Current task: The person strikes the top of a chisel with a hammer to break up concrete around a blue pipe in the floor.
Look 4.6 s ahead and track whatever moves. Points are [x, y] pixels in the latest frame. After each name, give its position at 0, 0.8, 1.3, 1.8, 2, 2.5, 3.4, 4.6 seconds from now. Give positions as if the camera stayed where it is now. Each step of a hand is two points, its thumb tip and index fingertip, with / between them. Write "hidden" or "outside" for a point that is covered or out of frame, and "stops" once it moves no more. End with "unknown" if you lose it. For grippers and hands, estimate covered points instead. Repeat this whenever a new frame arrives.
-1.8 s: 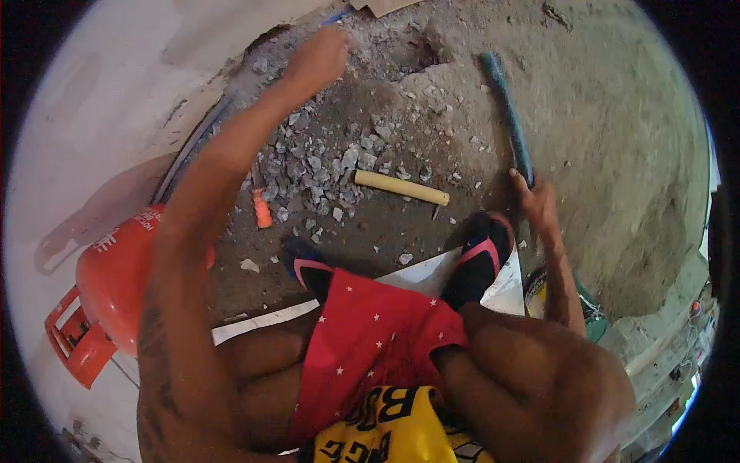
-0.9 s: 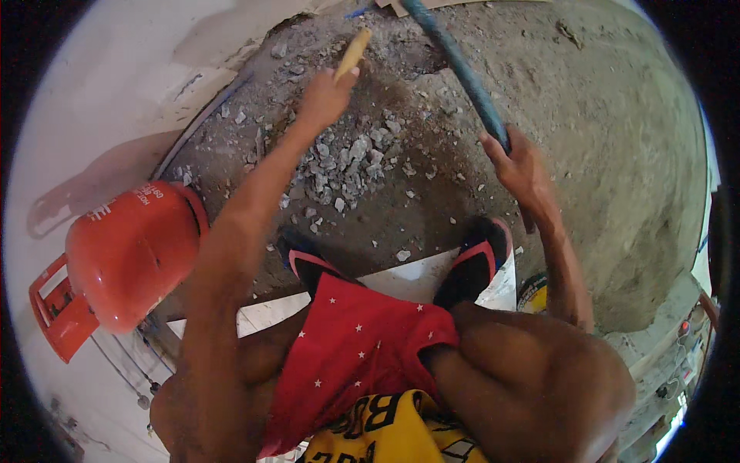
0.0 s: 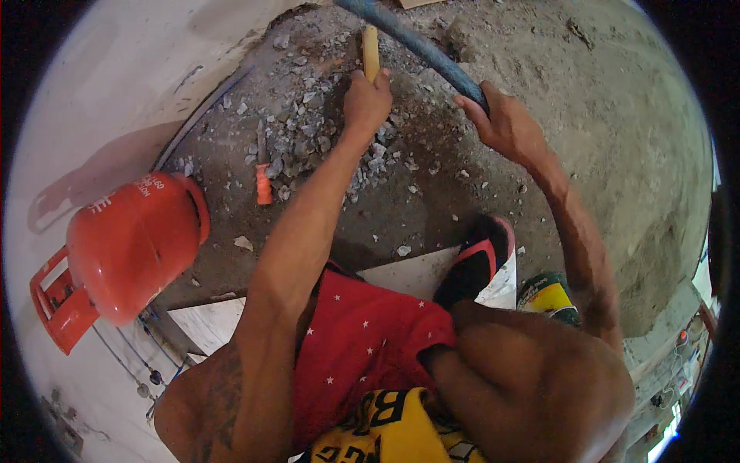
blue metal bar with rusty end (hammer): [457, 79] [482, 89] [469, 59] [480, 98] [485, 105] [475, 101] [480, 96] [536, 99]
yellow stick with a nail: [371, 64] [372, 65] [365, 68] [379, 58] [354, 52] [358, 59] [369, 54] [392, 21]
left hand: [388, 72]/[372, 83] [391, 72]/[371, 82] [386, 79]/[367, 87] [391, 61]/[396, 79] [368, 61]/[364, 74] [375, 71]/[360, 84] [375, 69]/[356, 63] [374, 24]/[367, 14]
right hand: [465, 101]/[489, 108] [484, 107]/[506, 122] [456, 74]/[479, 78] [482, 112]/[502, 122] [487, 119]/[506, 133] [479, 121]/[498, 130] [483, 115]/[501, 128] [529, 95]/[534, 136]

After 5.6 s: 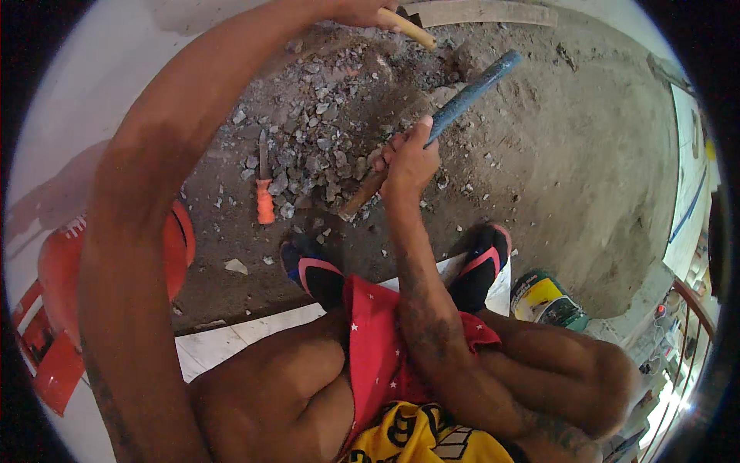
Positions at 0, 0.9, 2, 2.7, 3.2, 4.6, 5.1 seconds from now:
blue metal bar with rusty end (hammer): [432, 130] [482, 125] [434, 139] [411, 146] [428, 141] [452, 126] [497, 57]
yellow stick with a nail: [402, 24] [406, 49] [392, 57] [380, 51] [414, 39] [388, 41] [390, 81]
left hand: [390, 28]/[374, 15] [416, 52]/[396, 45] [396, 56]/[376, 49] [374, 56]/[350, 45] [404, 42]/[371, 36] [380, 56]/[354, 61] [402, 88]/[386, 103]
right hand: [431, 117]/[412, 135] [481, 113]/[464, 132] [423, 134]/[420, 154] [397, 146]/[395, 165] [417, 139]/[412, 159] [442, 127]/[437, 147] [508, 69]/[523, 69]

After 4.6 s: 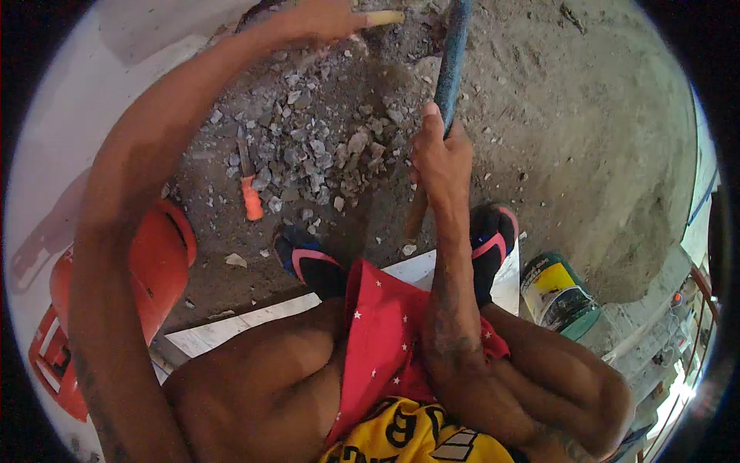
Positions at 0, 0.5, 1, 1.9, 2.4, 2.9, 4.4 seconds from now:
blue metal bar with rusty end (hammer): [445, 106] [485, 25] [509, 58] [471, 34] [491, 42] [479, 67] [498, 121]
yellow stick with a nail: [370, 19] [380, 60] [389, 65] [383, 64] [387, 62] [387, 64] [357, 158]
left hand: [363, 35]/[337, 44] [392, 67]/[378, 83] [402, 69]/[401, 82] [400, 75]/[399, 92] [406, 74]/[403, 89] [404, 76]/[401, 92] [339, 150]/[326, 146]
right hand: [433, 108]/[430, 131] [498, 38]/[521, 38] [512, 81]/[529, 77] [473, 61]/[492, 51] [497, 60]/[516, 60] [489, 84]/[507, 76] [494, 131]/[499, 153]

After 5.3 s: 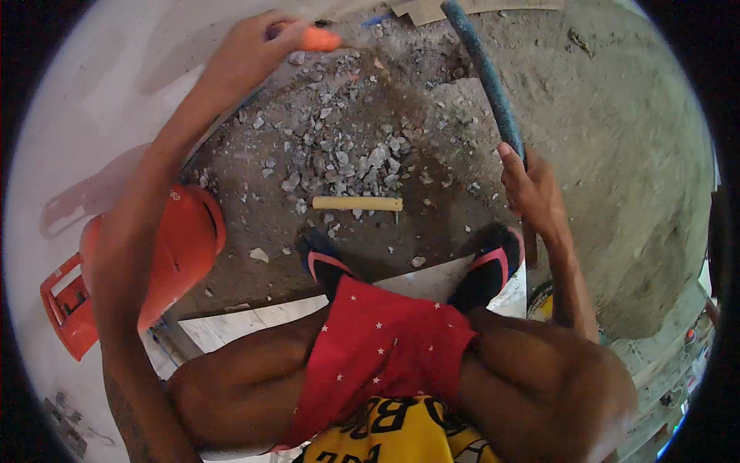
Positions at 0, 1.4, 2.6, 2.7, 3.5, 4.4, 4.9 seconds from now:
blue metal bar with rusty end (hammer): [509, 130] [464, 66] [491, 50] [493, 49] [496, 52] [460, 84] [494, 95]
chisel with orange grip: [317, 39] [361, 56] [368, 58] [366, 56] [372, 57] [374, 55] [383, 57]
left hand: [308, 28]/[299, 30] [392, 57]/[386, 57] [402, 60]/[393, 62] [400, 58]/[391, 61] [406, 56]/[402, 55] [403, 56]/[392, 57] [414, 65]/[407, 60]
right hand: [506, 148]/[512, 170] [449, 88]/[480, 76] [459, 92]/[493, 76] [458, 91]/[493, 75] [474, 81]/[505, 73] [471, 109]/[494, 99] [482, 120]/[508, 117]

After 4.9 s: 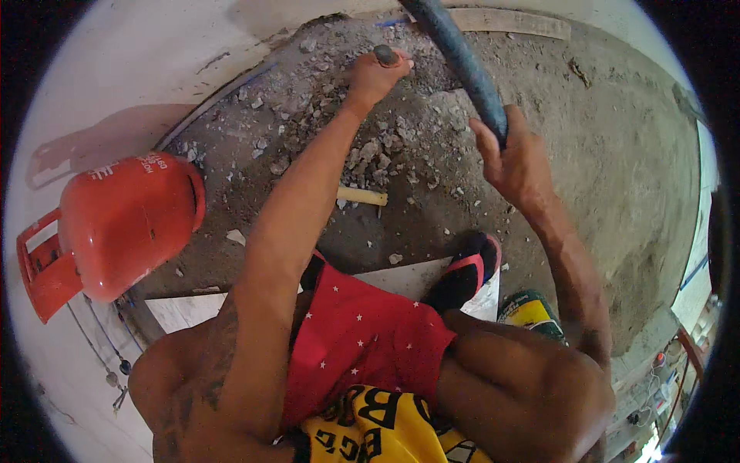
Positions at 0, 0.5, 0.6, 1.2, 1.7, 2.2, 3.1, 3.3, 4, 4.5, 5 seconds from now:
blue metal bar with rusty end (hammer): [488, 104] [460, 119] [471, 118] [499, 141] [497, 147] [491, 146] [490, 155] [491, 158] [502, 175] stops
chisel with orange grip: [387, 57] [376, 66] [371, 67] [378, 78] [370, 82] [366, 85] [381, 81] [367, 82] [371, 43] [408, 51] [400, 49]
left hand: [415, 69]/[408, 64] [403, 66]/[401, 63] [402, 69]/[399, 64] [376, 63]/[375, 71] [360, 71]/[362, 72] [350, 72]/[360, 75] [371, 69]/[373, 69] [346, 78]/[355, 75] [371, 4]/[380, 29] [440, 33]/[416, 46] [434, 34]/[412, 49]
right hand: [474, 125]/[499, 126] [463, 138]/[488, 138] [471, 139]/[493, 145] [497, 163]/[509, 178] [496, 167]/[503, 179] [493, 167]/[502, 180] [493, 174]/[501, 189] [495, 176]/[501, 189] [505, 197]/[511, 209] stops

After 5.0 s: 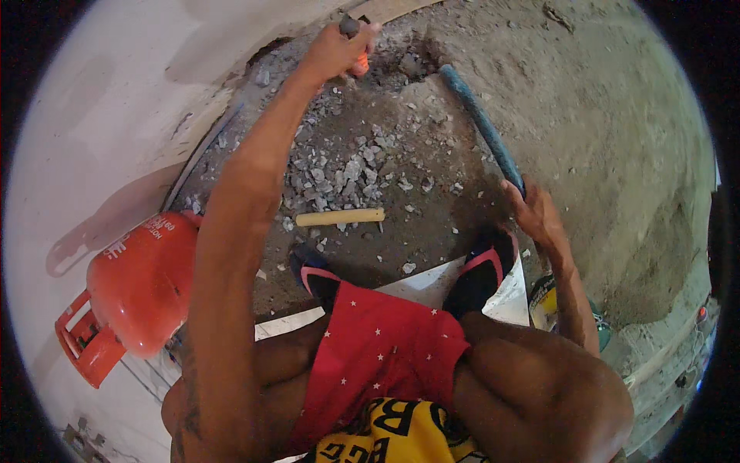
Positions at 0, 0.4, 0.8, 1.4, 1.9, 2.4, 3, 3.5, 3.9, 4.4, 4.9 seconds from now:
blue metal bar with rusty end (hammer): [502, 157] [500, 157] [498, 123] [472, 92] [433, 105] [447, 111] [456, 105] [409, 143] [404, 137] [375, 151] [402, 135]
chisel with orange grip: [356, 54] [362, 39] [354, 43] [354, 49] [360, 54] [335, 57] [336, 47] [335, 64] [323, 60] [309, 57] [330, 61]
left hand: [386, 27]/[371, 50] [384, 19]/[376, 28] [383, 28]/[388, 29] [382, 45]/[392, 43] [381, 50]/[383, 51] [345, 38]/[349, 42] [343, 29]/[344, 32] [358, 62]/[360, 58] [348, 61]/[336, 48] [331, 56]/[320, 47] [351, 63]/[355, 52]
right hand: [510, 180]/[520, 191] [507, 182]/[517, 194] [496, 151]/[507, 160] [448, 119]/[473, 129] [436, 125]/[464, 127] [446, 135]/[471, 144] [448, 128]/[473, 138] [428, 176]/[460, 167] [417, 169]/[447, 160] [394, 186]/[426, 172] [417, 177]/[445, 162]

